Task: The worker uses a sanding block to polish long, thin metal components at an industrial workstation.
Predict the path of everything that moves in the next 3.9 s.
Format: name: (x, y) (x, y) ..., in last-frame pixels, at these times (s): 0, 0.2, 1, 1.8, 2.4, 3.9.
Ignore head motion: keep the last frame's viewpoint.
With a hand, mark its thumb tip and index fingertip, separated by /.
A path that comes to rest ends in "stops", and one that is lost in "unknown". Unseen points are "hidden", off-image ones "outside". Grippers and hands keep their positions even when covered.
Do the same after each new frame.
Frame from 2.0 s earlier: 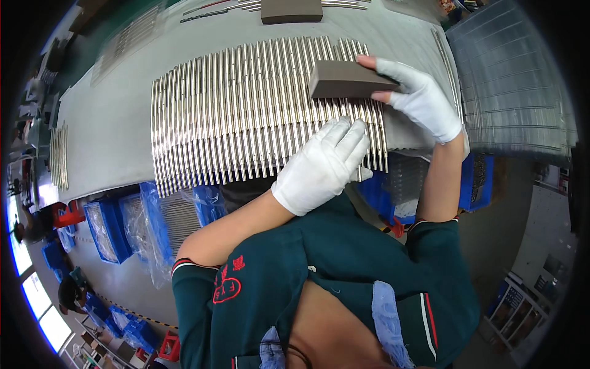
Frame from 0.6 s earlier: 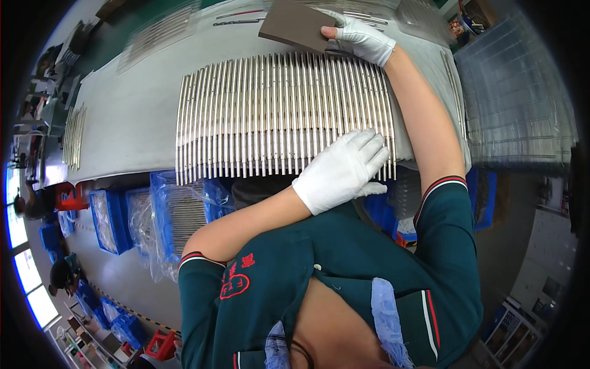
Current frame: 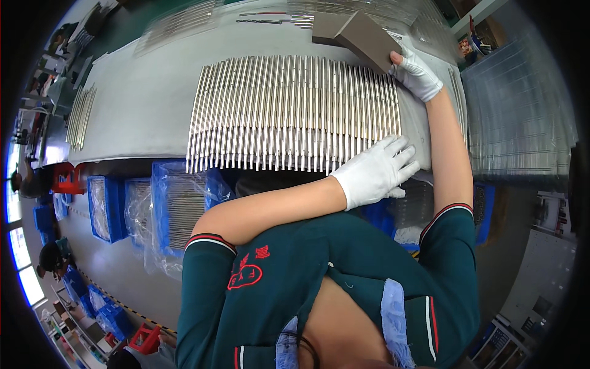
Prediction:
brown sanding block: (369, 42) (370, 41) (261, 34) (198, 48) (285, 35) (265, 90)
left hand: (400, 194)/(411, 158) (392, 198)/(406, 161) (285, 179)/(275, 118) (246, 178)/(233, 118) (333, 193)/(340, 134) (275, 181)/(270, 147)
right hand: (390, 53)/(374, 38) (391, 52)/(377, 38) (276, 30)/(269, 24) (210, 44)/(209, 38) (306, 33)/(294, 26) (296, 102)/(267, 72)

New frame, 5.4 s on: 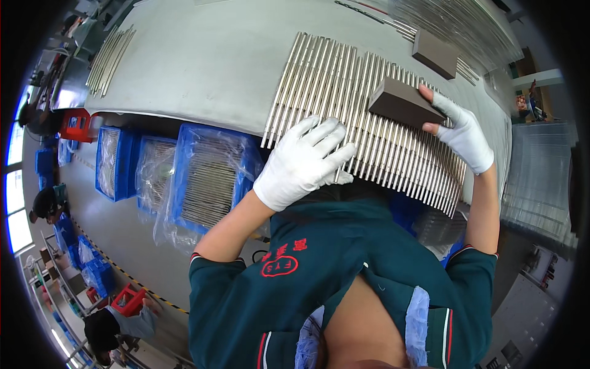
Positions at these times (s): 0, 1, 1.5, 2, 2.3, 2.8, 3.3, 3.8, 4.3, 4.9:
brown sanding block: (406, 104) (494, 94) (498, 97) (455, 126) (437, 125) (408, 102) (404, 99) (439, 159) (407, 136) (376, 123)
left hand: (344, 181)/(350, 145) (331, 179)/(339, 135) (352, 193)/(370, 136) (311, 130)/(292, 79) (314, 113)/(281, 71) (318, 114)/(285, 72) (319, 113)/(290, 73) (318, 113)/(290, 72) (323, 116)/(293, 72) (237, 46)/(276, 36)
right hand: (426, 122)/(419, 84) (480, 110)/(510, 107) (484, 111)/(514, 112) (463, 151)/(475, 118) (450, 149)/(453, 116) (434, 127)/(428, 94) (426, 124)/(421, 89) (449, 180)/(451, 149) (425, 157)/(421, 126) (401, 148)/(390, 112)

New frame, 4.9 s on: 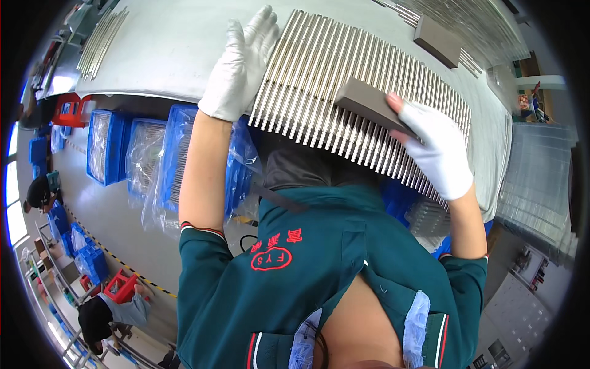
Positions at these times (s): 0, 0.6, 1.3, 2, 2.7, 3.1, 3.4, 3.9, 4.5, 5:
brown sanding block: (372, 106) (314, 78) (414, 131) (496, 70) (494, 73) (496, 76) (447, 6) outside outside outside
left hand: (227, 23)/(271, 15) (212, 36)/(282, 11) (205, 40)/(276, 16) (324, 38)/(319, 9) (323, 37)/(320, 7) (312, 46)/(315, 10) (294, 148)/(279, 80) (314, 163)/(320, 103) (307, 179)/(319, 122) (291, 171)/(300, 116)
right hand: (398, 134)/(388, 95) (355, 105)/(329, 65) (430, 154)/(429, 123) (486, 82)/(512, 85) (486, 87)/(510, 88) (485, 87)/(510, 89) (466, 40)/(438, 22) outside/(291, 8) outside/(279, 6) outside/(270, 8)

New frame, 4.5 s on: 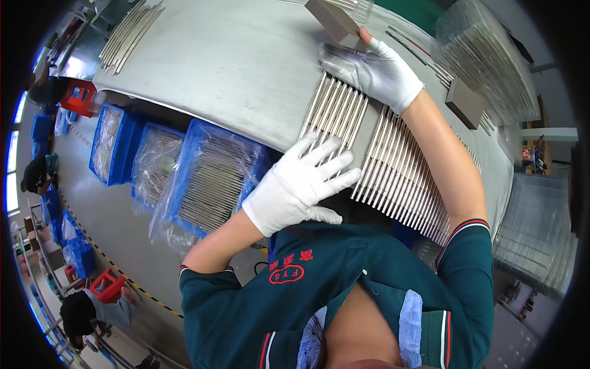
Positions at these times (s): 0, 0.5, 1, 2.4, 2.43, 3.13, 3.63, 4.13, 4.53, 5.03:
brown sanding block: (332, 18) (323, 16) (340, 26) (395, 51) (391, 48) (402, 56) (361, 31) (396, 52) (381, 35) (455, 69)
row of long, thin metal rods: (387, 150) (384, 151) (384, 155) (392, 156) (391, 156) (391, 153) (374, 147) (386, 154) (377, 149) (382, 145)
left hand: (335, 221)/(355, 170) (321, 212)/(340, 163) (326, 225)/(349, 174) (363, 231)/(396, 195) (359, 229)/(392, 192) (366, 237)/(400, 205) (340, 220)/(370, 184) (359, 236)/(393, 211) (324, 214)/(350, 183) (343, 211)/(363, 158)
right hand: (364, 28)/(327, 41) (351, 24)/(316, 40) (371, 33)/(332, 46) (424, 68)/(384, 67) (420, 64)/(379, 65) (429, 70)/(389, 69) (389, 44)/(351, 49) (424, 67)/(384, 67) (418, 56)/(374, 43) (476, 92)/(443, 69)

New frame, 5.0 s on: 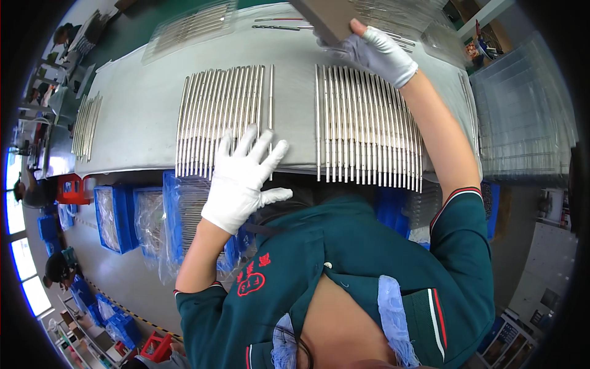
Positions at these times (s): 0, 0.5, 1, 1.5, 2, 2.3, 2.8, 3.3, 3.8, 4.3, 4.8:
brown sanding block: (325, 16) (294, 32) (316, 39) (273, 39) (315, 37) (286, 34) (307, 35) (273, 35) (362, 30) (380, 32) (340, 33)
row of long, thin metal rods: (295, 122) (307, 122) (308, 127) (298, 127) (299, 128) (298, 125) (292, 124) (297, 125) (303, 122) (308, 120) (302, 123)
left hand: (287, 195)/(280, 142) (342, 203)/(348, 150) (363, 212)/(385, 168) (328, 209)/(345, 163) (356, 216)/(377, 181) (335, 214)/(355, 175) (353, 216)/(374, 175) (311, 206)/(322, 161) (377, 210)/(402, 171) (406, 212)/(428, 189) (382, 217)/(408, 195)
right hand: (352, 20)/(321, 23) (319, 33)/(297, 40) (342, 35)/(315, 47) (300, 35)/(275, 51) (343, 36)/(313, 59) (314, 33)/(287, 58) (337, 34)/(307, 61) (308, 30)/(282, 42) (388, 40)/(362, 36) (406, 43)/(371, 35) (370, 41)/(334, 48)

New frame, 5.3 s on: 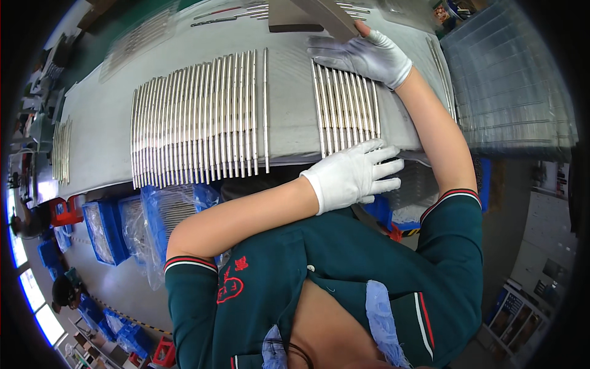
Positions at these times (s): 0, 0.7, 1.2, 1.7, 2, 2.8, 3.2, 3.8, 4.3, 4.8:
brown sanding block: (327, 15) (282, 15) (330, 15) outside (357, 24) outside outside outside outside outside
row of long, thin metal rods: (251, 114) (245, 114) (249, 115) (230, 115) (229, 116) (232, 114) (246, 115) (237, 115) (246, 117) (246, 118)
left hand: (373, 200)/(395, 180) (338, 201)/(358, 175) (366, 202)/(389, 180) (313, 201)/(334, 156) (335, 192)/(354, 146) (319, 180)/(317, 108) (363, 196)/(373, 132) (336, 195)/(347, 130) (273, 162)/(248, 100) (327, 180)/(316, 112)
right hand: (357, 20)/(316, 28) (311, 15)/(277, 34) (360, 18)/(321, 32) outside (386, 33)/(346, 44) outside (433, 12)/outside (416, 11)/outside (424, 13)/outside (425, 15)/outside

